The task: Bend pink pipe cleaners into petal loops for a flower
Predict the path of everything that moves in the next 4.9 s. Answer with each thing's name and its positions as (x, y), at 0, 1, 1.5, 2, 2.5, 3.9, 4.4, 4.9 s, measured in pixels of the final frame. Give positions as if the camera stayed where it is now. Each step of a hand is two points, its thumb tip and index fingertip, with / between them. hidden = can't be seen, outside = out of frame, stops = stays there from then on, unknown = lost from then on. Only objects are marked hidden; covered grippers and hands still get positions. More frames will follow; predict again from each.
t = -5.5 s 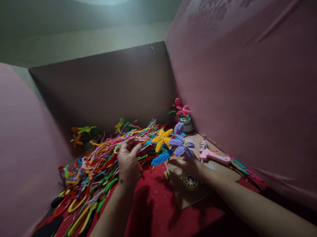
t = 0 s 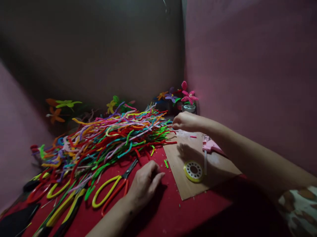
yellow tape roll: (194, 170) (182, 163) (181, 155) (184, 156) stops
wavy light pink pipe cleaner: hidden hidden hidden hidden hidden hidden (111, 118) (120, 104)
left hand: (162, 173)/(160, 177) (163, 169)/(162, 164) (157, 163)/(155, 167) (154, 163)/(155, 164) (156, 167)/(158, 167) (133, 150)/(131, 152) (103, 124)/(107, 121) (103, 117)/(106, 118)
right hand: (174, 128)/(177, 129) (187, 174)/(174, 143) (182, 160)/(171, 143) (160, 163)/(157, 167) (162, 164)/(163, 171) (163, 161)/(158, 162) (163, 162)/(159, 166) (158, 168)/(156, 172)

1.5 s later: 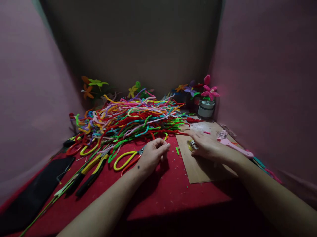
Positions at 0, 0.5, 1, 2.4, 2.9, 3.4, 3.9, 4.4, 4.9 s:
wavy light pink pipe cleaner: hidden hidden hidden hidden (133, 99) (143, 88) (136, 87) (122, 79) hidden
left hand: (171, 145)/(168, 149) (168, 144)/(169, 146) (169, 148)/(170, 150) (153, 129)/(151, 131) (127, 103)/(130, 102) (127, 97)/(129, 98) (124, 96)/(124, 100) (111, 94)/(111, 95) (102, 108)/(100, 109)
right hand: (193, 149)/(184, 133) (173, 146)/(169, 150) (174, 148)/(174, 155) (176, 145)/(171, 146) (176, 147)/(171, 149) (171, 150)/(168, 154) (171, 151)/(168, 155) (170, 153)/(167, 155) (170, 153)/(168, 158)

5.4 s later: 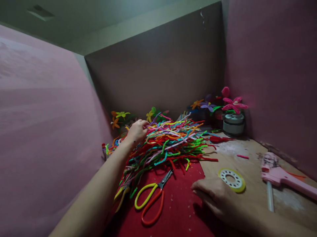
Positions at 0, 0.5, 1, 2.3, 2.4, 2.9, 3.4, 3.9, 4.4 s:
short teal pipe cleaner: hidden hidden hidden hidden hidden hidden hidden (185, 121) (210, 130)
left hand: (149, 127)/(149, 124) (155, 135)/(157, 135) (154, 137)/(156, 135) (156, 132)/(157, 127) (159, 135)/(161, 131) unknown
right hand: (196, 192)/(196, 198) (198, 195)/(198, 200) (200, 196)/(200, 203) (200, 199)/(201, 205) (200, 199)/(201, 205) (200, 200)/(201, 205) (202, 201)/(202, 206) (199, 199)/(199, 203) (213, 154)/(214, 140)

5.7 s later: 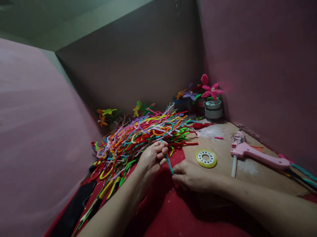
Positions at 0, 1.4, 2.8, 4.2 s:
short teal pipe cleaner: (168, 161) (170, 168) stops
long light pink pipe cleaner: hidden (156, 128) (172, 147) (193, 177)
left hand: (166, 143)/(166, 145) (149, 129)/(150, 129) (157, 151)/(161, 151) (140, 147)/(141, 145)
right hand: (175, 180)/(180, 187) (172, 185)/(183, 189) (181, 141)/(178, 145) (183, 146)/(181, 148)

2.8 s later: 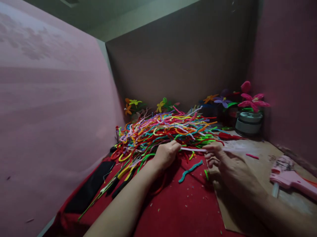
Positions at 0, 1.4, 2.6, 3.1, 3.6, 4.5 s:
long light pink pipe cleaner: (196, 150) (220, 189) (179, 167) (179, 167) (179, 167) (202, 161)
green pipe cleaner: hidden (170, 140) (165, 135) (164, 139) (161, 144) (153, 154)
left hand: (178, 149)/(180, 151) (160, 141)/(162, 140) (165, 140)/(166, 141) (167, 144)/(166, 146) (171, 140)/(168, 137) (197, 166)/(194, 167)
right hand: (214, 146)/(207, 149) (212, 152)/(209, 154) (200, 160)/(195, 159) (198, 164)/(195, 165) (198, 164)/(196, 164) (210, 148)/(204, 150)

